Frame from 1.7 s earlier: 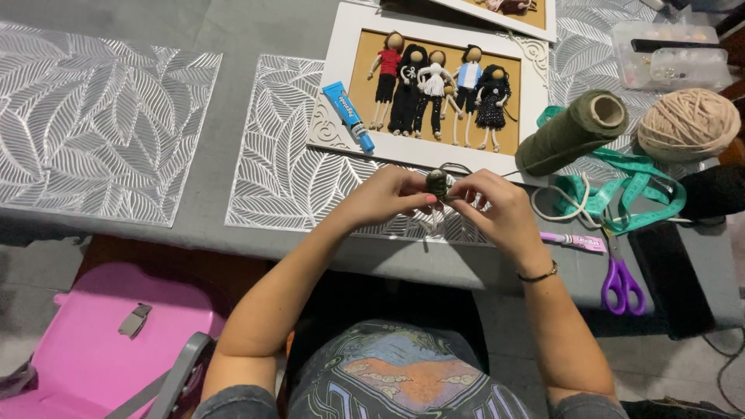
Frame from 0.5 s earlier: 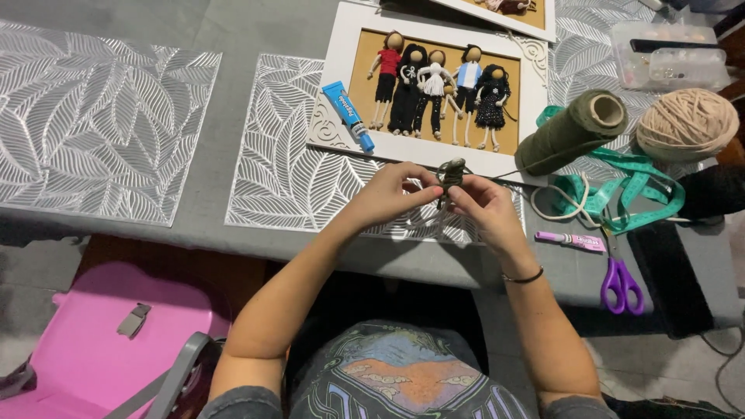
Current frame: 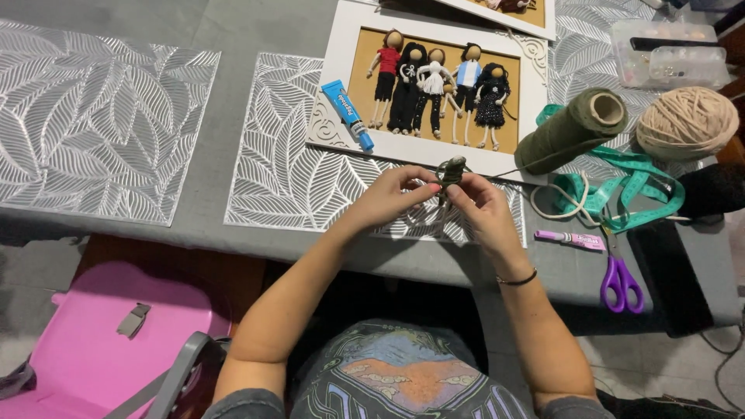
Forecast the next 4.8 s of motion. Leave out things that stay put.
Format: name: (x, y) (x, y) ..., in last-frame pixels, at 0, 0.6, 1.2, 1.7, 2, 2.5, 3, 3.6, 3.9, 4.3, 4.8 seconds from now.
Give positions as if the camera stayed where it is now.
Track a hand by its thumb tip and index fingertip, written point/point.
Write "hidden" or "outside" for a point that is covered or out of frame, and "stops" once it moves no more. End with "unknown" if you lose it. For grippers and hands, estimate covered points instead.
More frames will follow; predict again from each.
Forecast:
green macrame doll body with beige cords: (451, 176) (447, 177) (451, 176) (443, 187) (431, 206) (421, 203) stops
left hand: (440, 190)/(441, 182) (434, 189)/(432, 175) (432, 195)/(426, 168) (429, 207)/(431, 199) (427, 214)/(425, 214) (411, 221)/(413, 214) (407, 220)/(412, 213) (407, 219)/(412, 214) (410, 214)/(415, 213) (409, 208)/(411, 213) (411, 220)/(415, 210)
right hand: (446, 187)/(443, 179) (442, 189)/(441, 181) (444, 186)/(443, 181) (436, 201)/(434, 199) (426, 218)/(426, 224) (437, 222)/(436, 208) (448, 213)/(450, 211) (432, 221)/(427, 212) (431, 219)/(430, 213) (441, 211)/(446, 209) (429, 218)/(429, 210)

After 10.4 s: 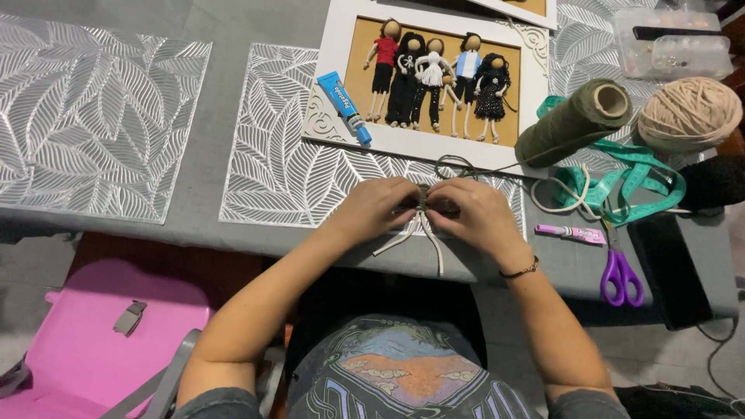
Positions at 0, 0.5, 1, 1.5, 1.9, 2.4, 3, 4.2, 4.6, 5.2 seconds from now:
green macrame doll body with beige cords: (423, 198) (421, 198) (422, 195) (426, 194) (437, 191) (440, 199) (443, 199) (423, 228) stops
left hand: (413, 214)/(417, 196) (408, 209)/(412, 199) (405, 200)/(403, 202) (415, 198)/(413, 193) (422, 207)/(414, 179) (439, 215)/(435, 196) (437, 209)/(436, 199) (407, 230)/(412, 208) (410, 231)/(406, 212) (418, 236)/(416, 217)
right hand: (428, 216)/(431, 202) (431, 214)/(433, 202) (438, 203)/(443, 201) (439, 201)/(438, 196) (441, 199)/(457, 191) (451, 190)/(452, 170) (447, 194)/(449, 176) (446, 212)/(440, 204) (425, 236)/(422, 223) (422, 237)/(424, 216)

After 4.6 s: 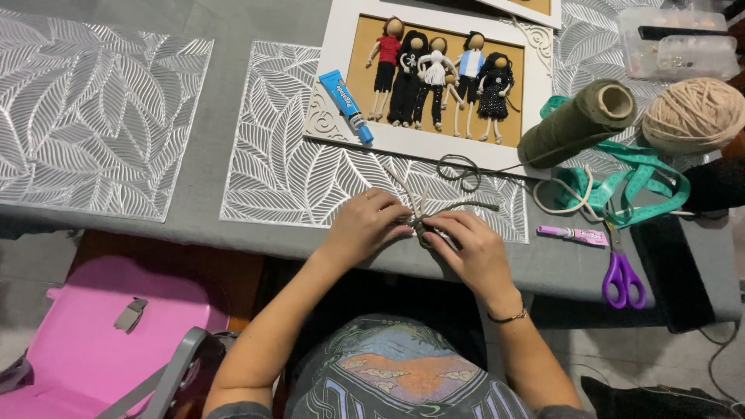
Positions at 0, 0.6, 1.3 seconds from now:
left hand: (412, 231)/(409, 211) (420, 235)/(418, 216) (424, 254)/(419, 218)
right hand: (427, 235)/(425, 223) (424, 237)/(427, 216) (445, 238)/(442, 219)

